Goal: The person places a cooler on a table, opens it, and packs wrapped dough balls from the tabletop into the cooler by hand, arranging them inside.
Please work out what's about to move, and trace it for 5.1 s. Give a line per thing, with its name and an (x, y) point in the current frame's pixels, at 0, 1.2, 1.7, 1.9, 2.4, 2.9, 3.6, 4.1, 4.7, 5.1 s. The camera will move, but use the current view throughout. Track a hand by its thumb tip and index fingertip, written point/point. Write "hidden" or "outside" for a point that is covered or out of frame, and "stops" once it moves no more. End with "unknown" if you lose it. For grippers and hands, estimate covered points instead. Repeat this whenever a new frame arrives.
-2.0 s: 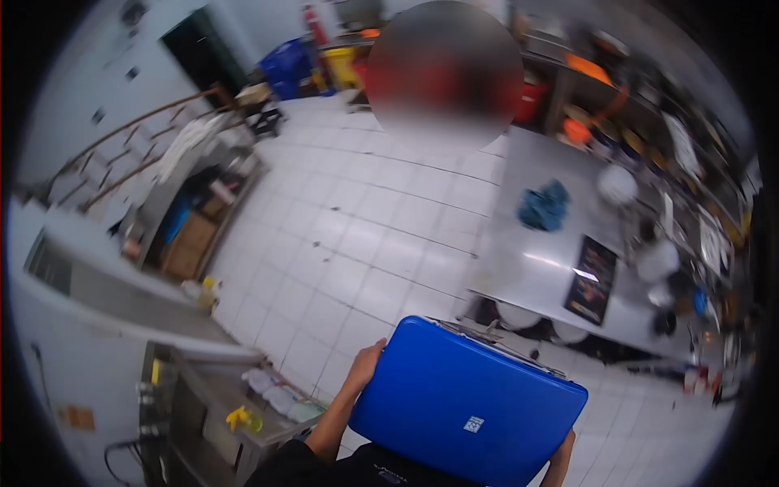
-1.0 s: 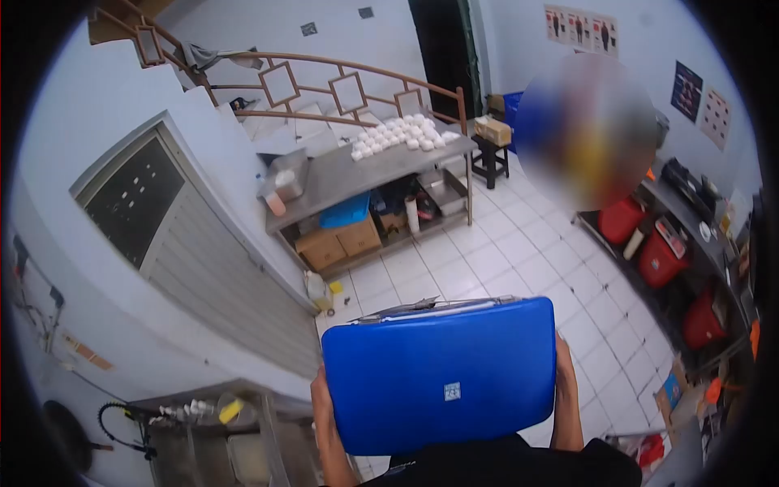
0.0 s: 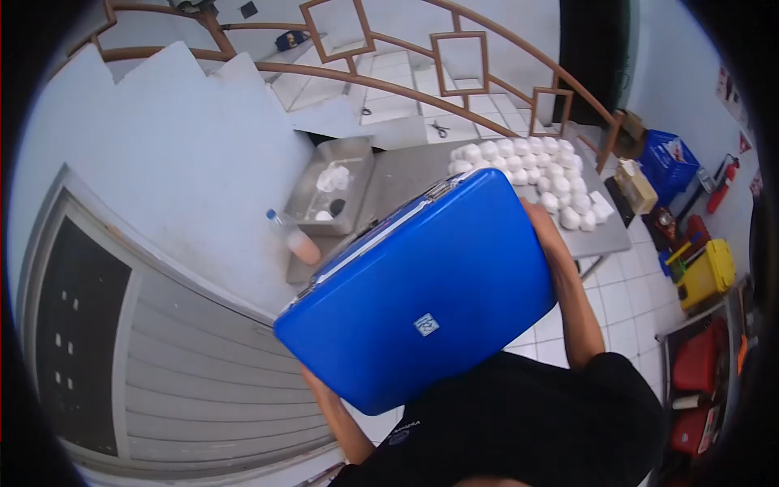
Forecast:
blue cooler with hinged lid: (420, 292) (440, 228) (417, 202) (397, 185) (384, 184) (379, 182) (384, 194) stops
metal tray: (330, 186) (330, 170) (314, 172) (314, 172) (314, 172) hidden hidden hidden hidden hidden
wrapped white dough ball: hidden hidden hidden hidden (468, 125) (473, 145) (432, 102) (383, 230) (371, 250) (367, 150)
left hand: (302, 354)/(314, 342) (355, 138)/(342, 146) (364, 157)/(347, 153) (382, 144)/(358, 133) (448, 191)/(430, 169) (260, 142)/(235, 161) (363, 92)/(336, 76) (396, 133)/(403, 93) (320, 186)/(320, 141) (307, 152)/(278, 130)
right hand: (519, 199)/(504, 210) (534, 204)/(526, 214) (454, 234)/(450, 234) (443, 248)/(437, 251) (446, 157)/(445, 164) (462, 153)/(459, 145) (441, 117)/(423, 105) (397, 229)/(373, 239) (387, 257)/(385, 255) (401, 100)/(397, 102)

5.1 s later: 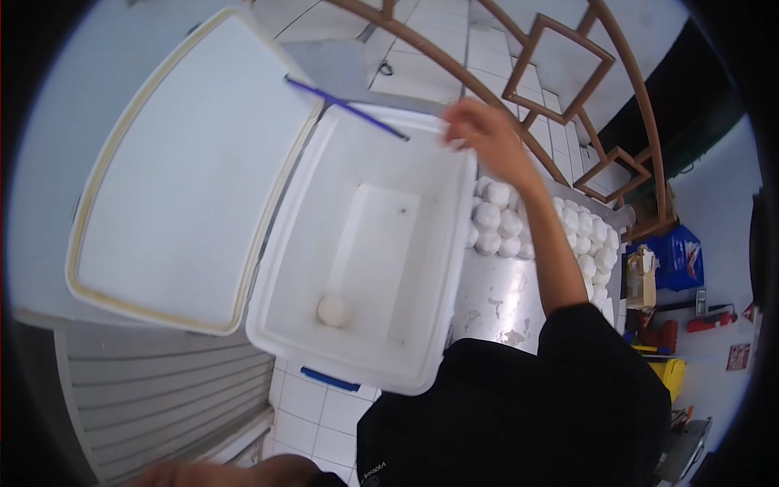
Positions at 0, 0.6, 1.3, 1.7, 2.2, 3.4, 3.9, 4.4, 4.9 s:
wrapped white dough ball: (487, 217) (488, 208) (438, 235) (365, 300) (366, 326) (360, 318) stops
wrapped white dough ball: hidden hidden (549, 213) (509, 217) (504, 218) (395, 307) (391, 328) stops
wrapped white dough ball: hidden (486, 240) (486, 240) (486, 240) (486, 240) (486, 240) (487, 241) (493, 242) (363, 266)
right hand: (458, 126)/(447, 125) (487, 221)/(491, 194) (452, 283)/(463, 219) (504, 227)/(504, 208) (500, 244)/(501, 215) (503, 272)/(506, 256) (479, 255)/(486, 225) (483, 268)/(493, 221) (461, 240)/(466, 218)

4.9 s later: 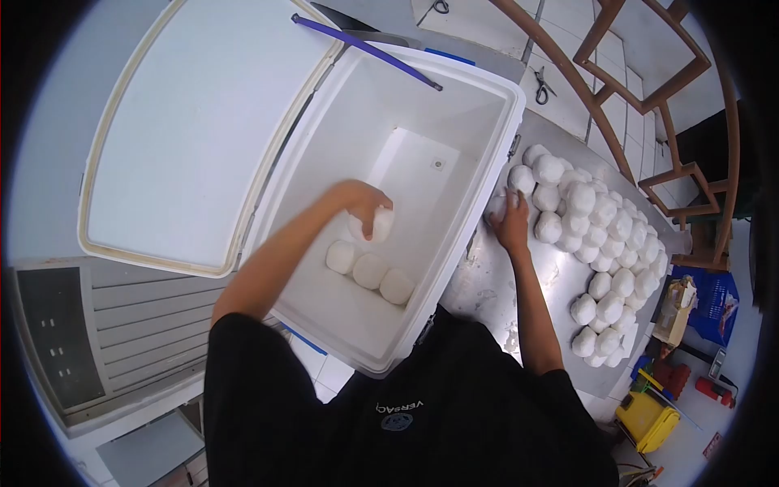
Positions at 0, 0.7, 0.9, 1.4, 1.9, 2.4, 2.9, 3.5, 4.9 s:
wrapped white dough ball: (374, 223) (358, 233) stops
wrapped white dough ball: (499, 209) (531, 218) (464, 194) (391, 249) (384, 248) stops
wrapped white dough ball: hidden (591, 201) (591, 201) (575, 188) (561, 203) (472, 192) (403, 201) (414, 255) hidden
wrapped white dough ball: hidden hidden hidden hidden hidden hidden (574, 214) (569, 212) (577, 275)
left hand: (365, 240)/(386, 213) (436, 177)/(435, 175) (484, 203)/(477, 170) (398, 251)/(407, 239) (440, 206)/(448, 201) (465, 220)/(472, 160) (424, 202)/(415, 188) (410, 260)/(419, 235) (452, 225)/(449, 221)
right hand: (496, 212)/(507, 190) (509, 237)/(555, 181) (470, 235)/(500, 168) (567, 201)/(584, 182) (546, 229)/(588, 164) (477, 226)/(492, 168) (566, 221)/(580, 197) (566, 225)/(571, 205) (544, 306)/(589, 232)

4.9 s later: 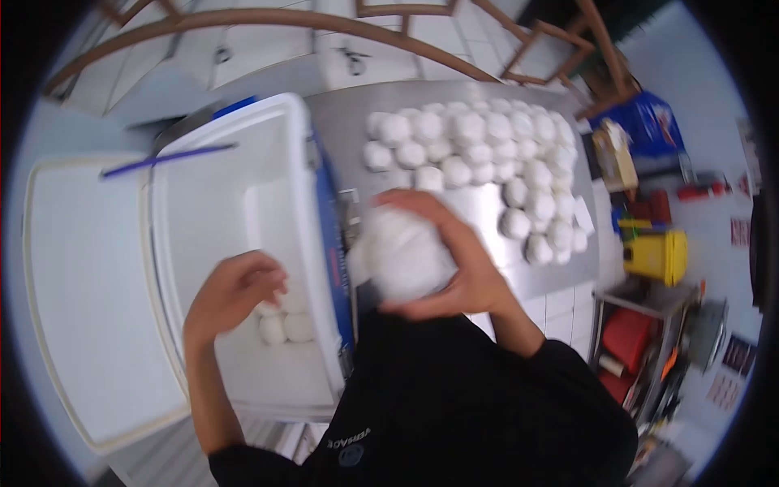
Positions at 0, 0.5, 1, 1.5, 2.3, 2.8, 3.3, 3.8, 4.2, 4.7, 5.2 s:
wrapped white dough ball: (404, 256) (247, 260) (316, 268) stops
wrapped white dough ball: hidden (541, 209) (518, 212) (398, 223) (245, 244) (282, 271) stops
wrapped white dough ball: (427, 181) (427, 181) (427, 181) (427, 181) (427, 181) (419, 210) (425, 209) (247, 255) (247, 243) (261, 270) (261, 278)
left hand: (278, 281)/(283, 274) (253, 278)/(251, 252) (317, 269)/(318, 253) (325, 261)/(329, 253) (238, 253)/(246, 228) (288, 263)/(287, 244) (294, 288)/(300, 256) (270, 272)/(267, 215) (259, 241)/(249, 234) (267, 267)/(275, 238) (269, 277)/(261, 260)
right hand: (398, 301)/(390, 201) (522, 206)/(547, 191) (520, 196)/(522, 190) (427, 210)/(394, 185) (359, 195)/(352, 165) (413, 224)/(412, 196) (416, 224)/(424, 196) (275, 284)/(234, 226) (384, 150)/(382, 118) (388, 150)/(378, 118) (390, 152)/(379, 122)

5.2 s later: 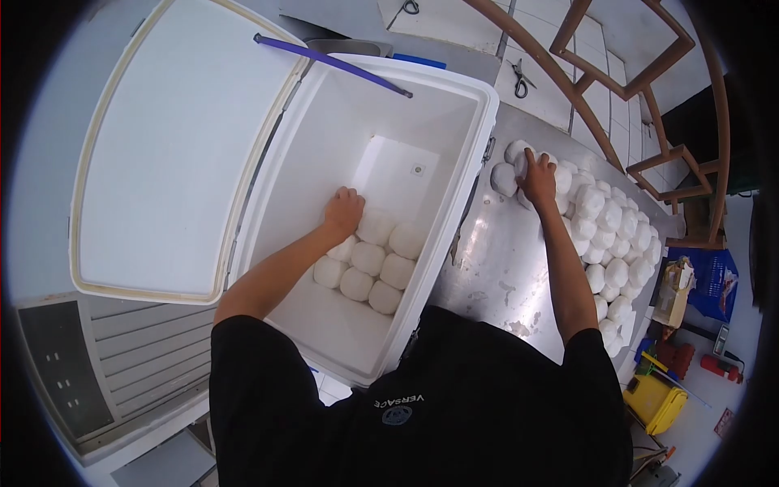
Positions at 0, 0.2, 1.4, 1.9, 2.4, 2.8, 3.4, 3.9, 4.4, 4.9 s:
wrapped white dough ball: (529, 167) (529, 167) (390, 166) (423, 214) stops
wrapped white dough ball: (504, 179) (504, 179) (499, 180) (491, 225) (422, 160) (385, 189) (381, 198) (388, 197) stops
wrapped white dough ball: hidden hidden hidden (528, 193) (525, 193) (524, 193) (526, 226) (401, 131) (364, 175) (363, 190)
wrapped white dough ball: (516, 152) (516, 152) (516, 152) (516, 152) (516, 152) (516, 152) (516, 152) (516, 152) (511, 164) (500, 208)
left hand: (354, 223)/(355, 204) (353, 228)/(361, 203) (392, 155)/(383, 147) (422, 212)/(418, 206) (457, 170)/(454, 135) (384, 196)/(384, 169) (389, 202)/(395, 177) (417, 161)/(420, 125) (366, 177)/(368, 170) (370, 180)/(377, 167)
right hand: (522, 181)/(528, 151) (521, 181)/(527, 150) (495, 182)/(500, 163) (483, 228)/(492, 211) (428, 184)/(450, 110) (515, 200)/(522, 179) (516, 223)/(525, 212) (509, 159)/(527, 119) (505, 181)/(511, 152) (492, 216)/(503, 190)

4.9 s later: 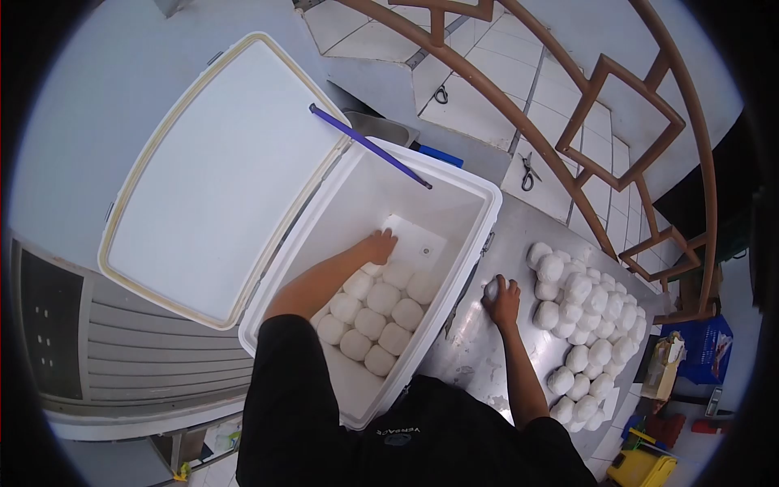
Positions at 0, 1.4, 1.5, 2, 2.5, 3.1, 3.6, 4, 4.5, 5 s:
wrapped white dough ball: (494, 292) (443, 262) stops
wrapped white dough ball: (550, 268) (546, 258) (547, 253) (447, 216) (407, 247) stops
wrapped white dough ball: (547, 314) (547, 314) (547, 314) (545, 313) (544, 312) (526, 343) (448, 213) (388, 229) (382, 242) (388, 239)
wrapped white dough ball: (539, 254) (539, 254) (539, 254) (539, 254) (539, 254) (539, 254) (539, 254) (539, 254) (541, 257) (501, 302)
left hand: (383, 254)/(390, 243) (434, 273)/(446, 260) (441, 269)/(442, 247) (463, 226)/(468, 203) (416, 243)/(409, 236) (419, 244)/(409, 226) (463, 231)/(461, 199) (388, 234)/(391, 223) (387, 242)/(387, 231) (384, 243)/(388, 224)
right hand: (486, 299)/(499, 276) (539, 266)/(549, 246) (540, 250)/(550, 239) (451, 247)/(471, 189) (539, 309)/(549, 290) (519, 350)/(532, 326) (458, 269)/(502, 205) (505, 305)/(511, 290) (540, 266)/(553, 250) (493, 307)/(504, 290)

